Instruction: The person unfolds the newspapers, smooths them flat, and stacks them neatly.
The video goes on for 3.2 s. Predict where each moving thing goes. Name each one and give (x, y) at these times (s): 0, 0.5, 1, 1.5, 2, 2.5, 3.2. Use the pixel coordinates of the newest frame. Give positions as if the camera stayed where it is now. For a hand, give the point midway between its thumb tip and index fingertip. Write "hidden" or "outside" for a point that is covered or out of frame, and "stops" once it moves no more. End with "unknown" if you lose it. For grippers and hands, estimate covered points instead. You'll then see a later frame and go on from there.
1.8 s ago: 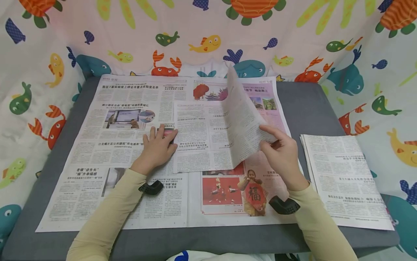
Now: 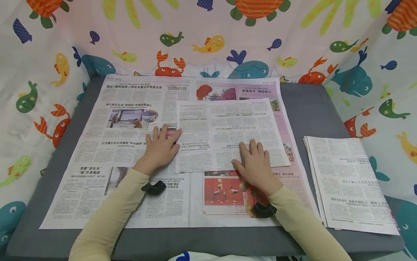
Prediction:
folded newspaper with red masthead: (231, 135) (226, 132) (210, 129) stops
left hand: (182, 136) (183, 145) (200, 171) (212, 176) (174, 136) stops
right hand: (238, 151) (236, 142) (224, 126) (217, 122) (189, 149) unknown

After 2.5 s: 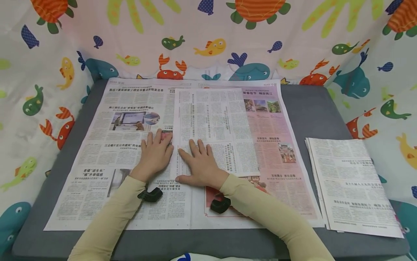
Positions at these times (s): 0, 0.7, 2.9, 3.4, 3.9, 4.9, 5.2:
folded newspaper with red masthead: (212, 131) (213, 130) (248, 131) (246, 135) (242, 134) (241, 134) (229, 140)
left hand: (174, 139) (173, 137) (173, 139) (172, 139) (181, 133) (213, 129) (206, 143)

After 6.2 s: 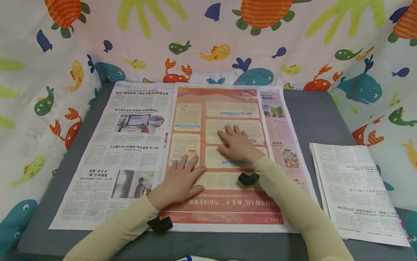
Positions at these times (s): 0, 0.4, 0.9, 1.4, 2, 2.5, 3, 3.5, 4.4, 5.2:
folded newspaper with red masthead: (220, 146) (220, 146) (220, 146) (220, 145) (221, 146) (220, 145) (223, 145) (217, 148) (166, 142) (189, 146)
left hand: (207, 176) (208, 176) (222, 176) (271, 194) (275, 198) (271, 190) (261, 168) (214, 145) (48, 158) (84, 168)
right hand: (219, 139) (223, 139) (264, 145) (277, 148) (276, 148) (276, 148) (276, 147) (267, 150) (250, 142) (264, 147)

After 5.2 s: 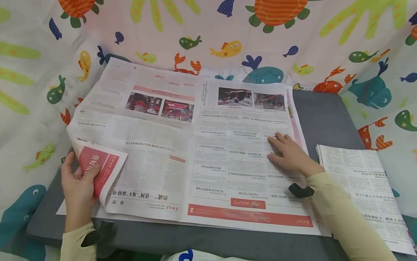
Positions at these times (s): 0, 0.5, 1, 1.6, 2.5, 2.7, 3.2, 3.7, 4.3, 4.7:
folded newspaper with red masthead: (194, 141) (204, 142) stops
left hand: (91, 155) (100, 163) (66, 163) (158, 124) (179, 127) (155, 123) (140, 123) unknown
right hand: (269, 146) (281, 148) (281, 147) (280, 147) (277, 144) (277, 144) (279, 144) (342, 154) (387, 189) (394, 190)

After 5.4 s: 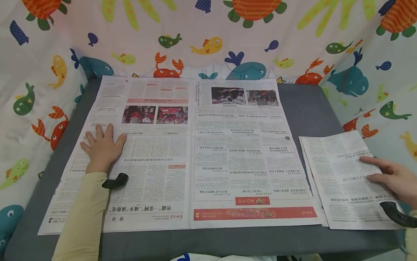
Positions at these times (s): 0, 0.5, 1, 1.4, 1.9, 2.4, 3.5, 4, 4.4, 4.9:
folded newspaper with text columns: (349, 178) (311, 126) (209, 121) (216, 135) (217, 135) (218, 134) (219, 135) (239, 133) (242, 135) (242, 136)
right hand: (358, 161) (328, 116) (230, 114) (232, 128) (236, 124) (198, 147) (220, 128) (273, 126) (291, 139) (314, 144)

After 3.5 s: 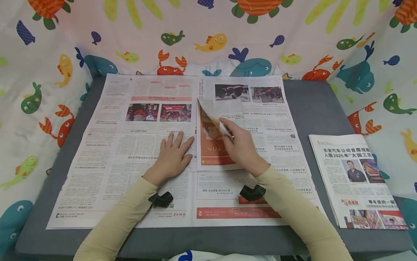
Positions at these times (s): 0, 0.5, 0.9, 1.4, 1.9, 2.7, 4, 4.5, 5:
folded newspaper with text columns: (222, 133) (243, 131) (246, 134) (245, 135) (246, 135) (234, 135) (226, 131) stops
right hand: (223, 126) (278, 125) (296, 137) (321, 143) (263, 154) (244, 141) (267, 136) (266, 136) (271, 133)

